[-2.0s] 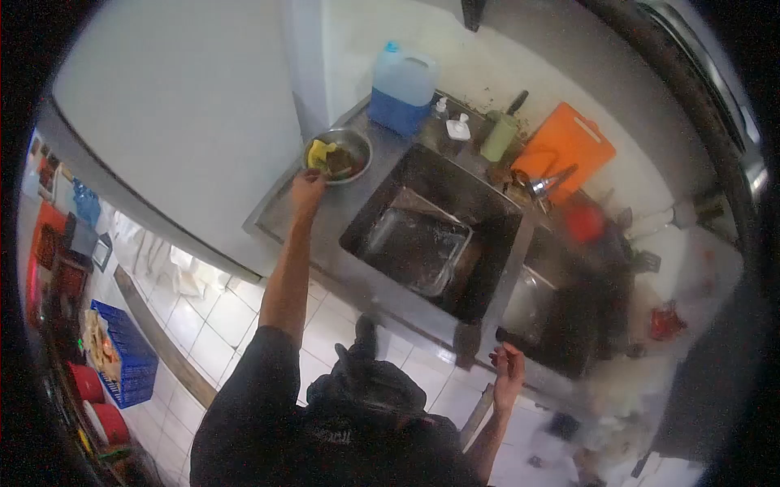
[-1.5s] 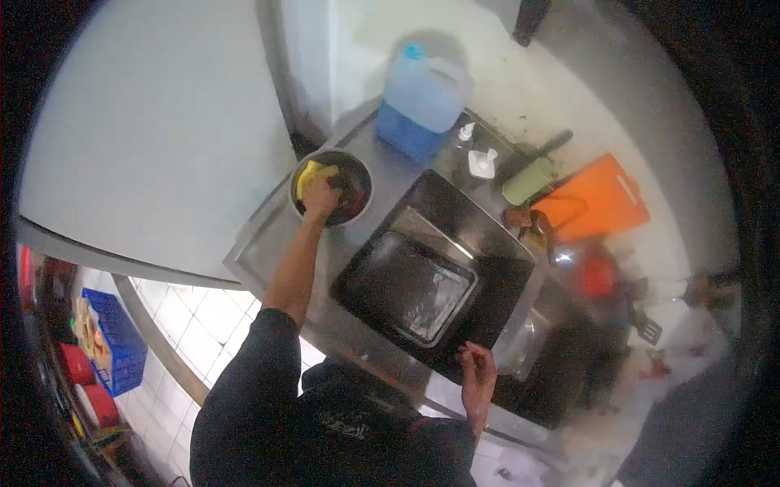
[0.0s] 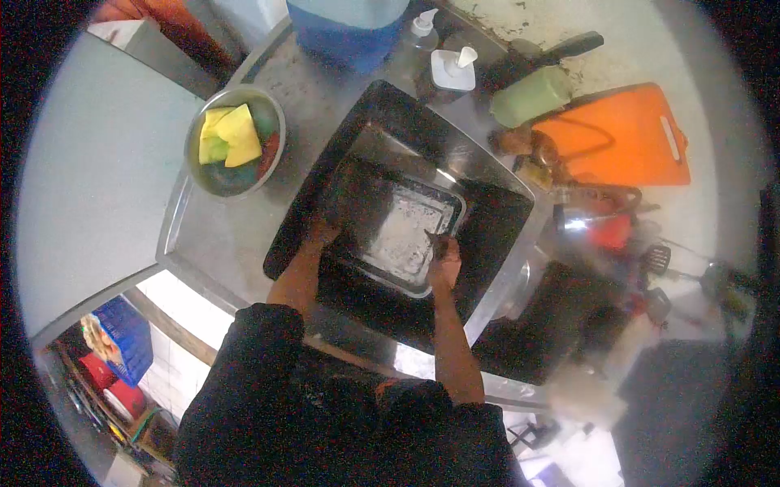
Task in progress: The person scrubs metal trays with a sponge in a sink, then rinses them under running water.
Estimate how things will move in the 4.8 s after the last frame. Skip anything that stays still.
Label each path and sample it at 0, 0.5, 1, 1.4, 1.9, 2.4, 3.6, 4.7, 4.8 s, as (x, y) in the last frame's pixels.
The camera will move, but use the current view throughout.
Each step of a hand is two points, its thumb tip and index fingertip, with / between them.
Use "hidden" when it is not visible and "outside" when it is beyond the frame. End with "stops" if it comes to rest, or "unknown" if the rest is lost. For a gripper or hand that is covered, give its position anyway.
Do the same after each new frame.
large rectangular metal tray: (392, 229) (422, 252) (403, 291) (385, 295) (384, 281) (379, 270) (368, 254) (344, 237) (344, 217)
dark brown scouring pad: (438, 245) (511, 270) (390, 257) (343, 275) (339, 289) (314, 305) (310, 229) (309, 315) (310, 321)
left hand: (344, 219)/(324, 203) (339, 243)/(342, 240) (327, 323)/(317, 281) (314, 314)/(307, 272) (314, 303)/(306, 256) (302, 311)/(290, 264) (298, 318)/(274, 271) (313, 316)/(275, 264) (302, 287)/(266, 242)
right hand: (437, 249)/(445, 237) (503, 269)/(513, 263) (383, 270)/(390, 250) (352, 301)/(344, 283) (346, 299)/(350, 278) (307, 302)/(297, 281) (313, 224)/(312, 202) (326, 305)/(320, 289) (309, 325)/(302, 307)

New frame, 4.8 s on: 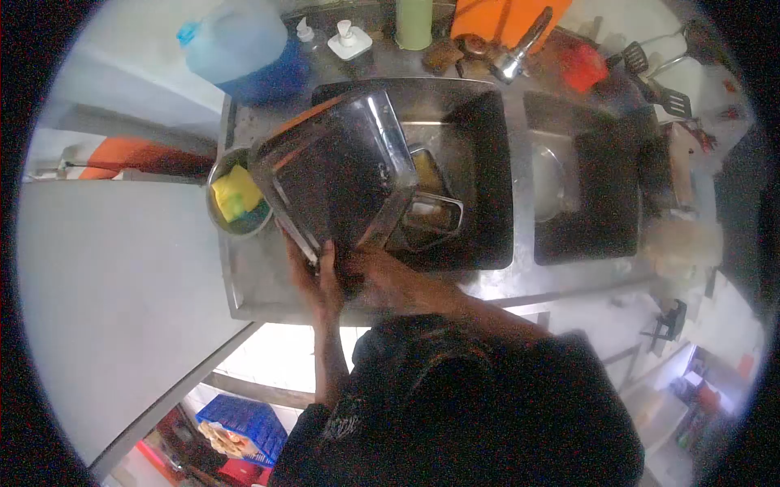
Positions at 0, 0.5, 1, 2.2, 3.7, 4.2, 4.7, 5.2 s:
large rectangular metal tray: (336, 180) (333, 180) (317, 176) (334, 203) (332, 272) (370, 239) (365, 244) (361, 244)
dark brown scouring pad: (350, 270) (362, 250) (386, 260) hidden (237, 192) (378, 174) (399, 154) (406, 158)
left hand: (328, 244)/(289, 229) (330, 258)/(302, 245) (313, 257)/(278, 239) (326, 274)/(290, 260) (331, 333)/(299, 314) (335, 306)/(310, 284) (334, 311)/(314, 284) (343, 315)/(313, 281)
right hand: (357, 279)/(345, 269) (380, 272)/(369, 260) (398, 279)/(386, 271) (458, 247)/(465, 241) (237, 207)/(250, 185) (358, 185)/(361, 179) (388, 160)/(392, 146) (400, 168)/(402, 154)

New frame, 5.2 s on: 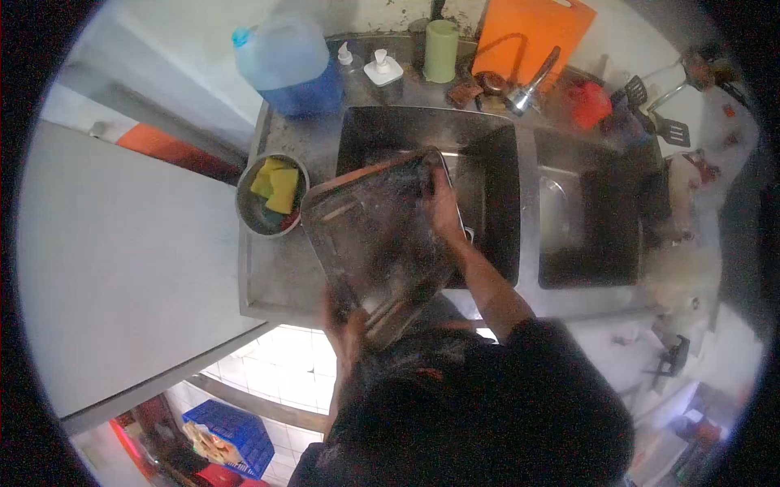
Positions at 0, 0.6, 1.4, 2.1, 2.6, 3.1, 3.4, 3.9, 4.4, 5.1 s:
large rectangular metal tray: (381, 246) (355, 221) (353, 227) (374, 242) (354, 234) (348, 217) (351, 202) (366, 217) (411, 241) (422, 246)
dark brown scouring pad: (427, 178) (382, 255) (400, 246) (427, 158) (433, 196) (434, 223) (382, 270) (467, 222) (416, 223) (356, 224)
left hand: (358, 309)/(332, 276) (348, 291)/(311, 262) (345, 289)/(307, 264) (353, 302)/(318, 270) (319, 306)/(294, 285) (317, 290)/(291, 266) (329, 271)/(298, 247) (331, 288)/(305, 268) (360, 300)/(342, 280) (371, 293)/(360, 276)
right hand: (421, 186)/(423, 174) (392, 264)/(383, 248) (398, 249)/(391, 238) (438, 157)/(434, 141) (444, 203)/(436, 189) (444, 241)/(433, 220) (408, 286)/(389, 265) (467, 225)/(460, 204) (379, 198)/(359, 180) (364, 238)/(352, 225)

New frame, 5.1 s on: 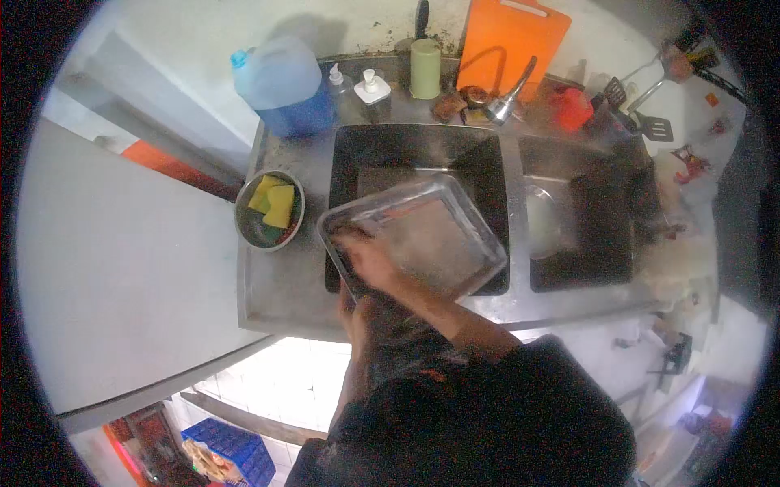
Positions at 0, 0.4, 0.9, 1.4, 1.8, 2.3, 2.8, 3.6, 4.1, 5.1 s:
large rectangular metal tray: (412, 253) (398, 260) (368, 234) (386, 222) (385, 233) (383, 231) (391, 231) (395, 262) (411, 252) (421, 231)
dark brown scouring pad: (349, 235) (387, 224) (381, 270) (337, 279) (432, 271) (447, 253) (406, 270) (359, 198) (279, 217) (279, 217)
left hand: (365, 300)/(354, 284) (359, 307)/(343, 286) (330, 280)/(317, 262) (314, 254)/(320, 244) (337, 271)/(321, 261) (343, 282)/(318, 262) (349, 288)/(320, 272) (346, 317)/(339, 306) (358, 298)/(344, 286) (354, 271)/(346, 254)
right hand: (357, 248)/(346, 236) (387, 229)/(379, 219) (398, 278)/(390, 268) (345, 287)/(328, 278) (442, 278)/(424, 273) (452, 274)/(437, 262) (413, 266)/(397, 255) (357, 200)/(351, 188) (527, 138)/(518, 135) (479, 190)/(480, 182)

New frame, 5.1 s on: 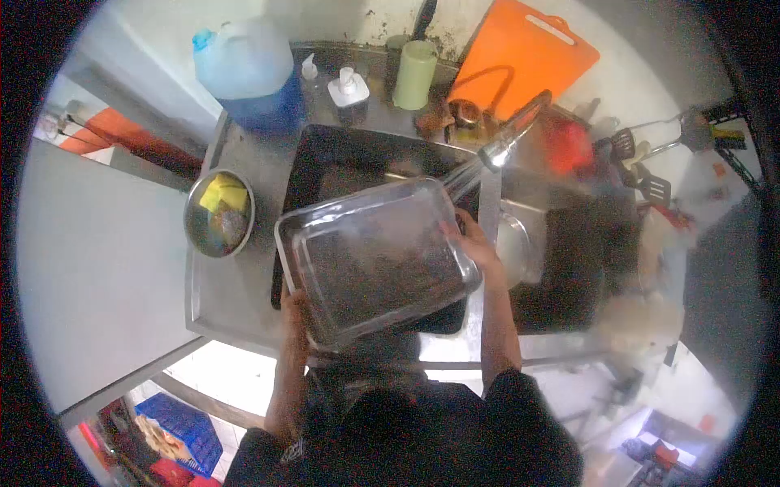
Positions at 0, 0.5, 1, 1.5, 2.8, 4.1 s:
large rectangular metal tray: (378, 262) (402, 239) (363, 243) (371, 233) (437, 249) (379, 281)
left hand: (302, 294)/(296, 272) (357, 236)/(345, 207) (416, 247)/(416, 219) (331, 241)/(327, 214) (338, 227)/(342, 224) (303, 314)/(304, 308)
right hand: (449, 227)/(452, 215) (477, 271)/(479, 264) (430, 279)/(432, 273) (435, 275)/(435, 266) (478, 306)/(497, 290) (436, 240)/(452, 216)

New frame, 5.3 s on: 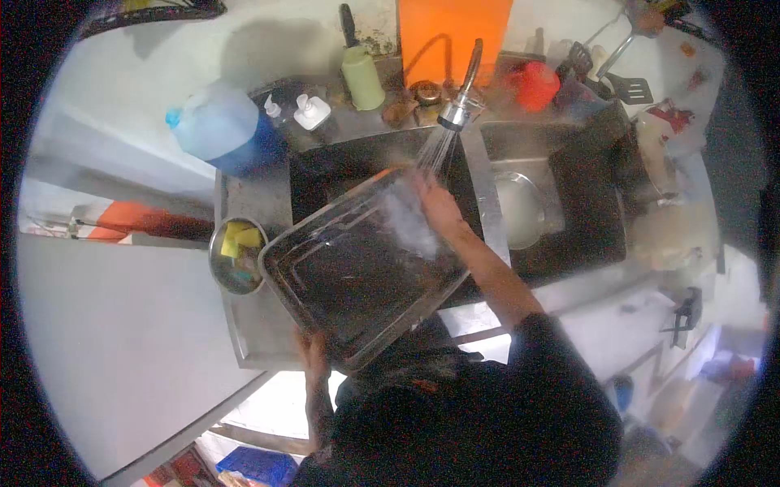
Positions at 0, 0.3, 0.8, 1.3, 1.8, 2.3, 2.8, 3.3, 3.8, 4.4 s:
large rectangular metal tray: (363, 268) (335, 262) (350, 262) (335, 267) (352, 263) (360, 262) (364, 251) (407, 233) (427, 238) (391, 257)
left hand: (320, 335)/(303, 319) (299, 328)/(285, 313) (315, 328)/(296, 318) (317, 331)/(302, 318) (325, 332)/(308, 316) (326, 326)/(312, 307) (323, 314)/(311, 307) (337, 284)/(338, 278) (392, 241)/(365, 231) (329, 247)/(343, 231)
right hand: (425, 200)/(420, 179) (425, 228)/(418, 203) (379, 235)/(371, 216) (411, 245)/(398, 228) (412, 205)/(417, 192) (422, 206)/(431, 197) (411, 244)/(406, 217) (478, 212)/(482, 190) (480, 266)/(493, 245) (455, 278)/(454, 263)

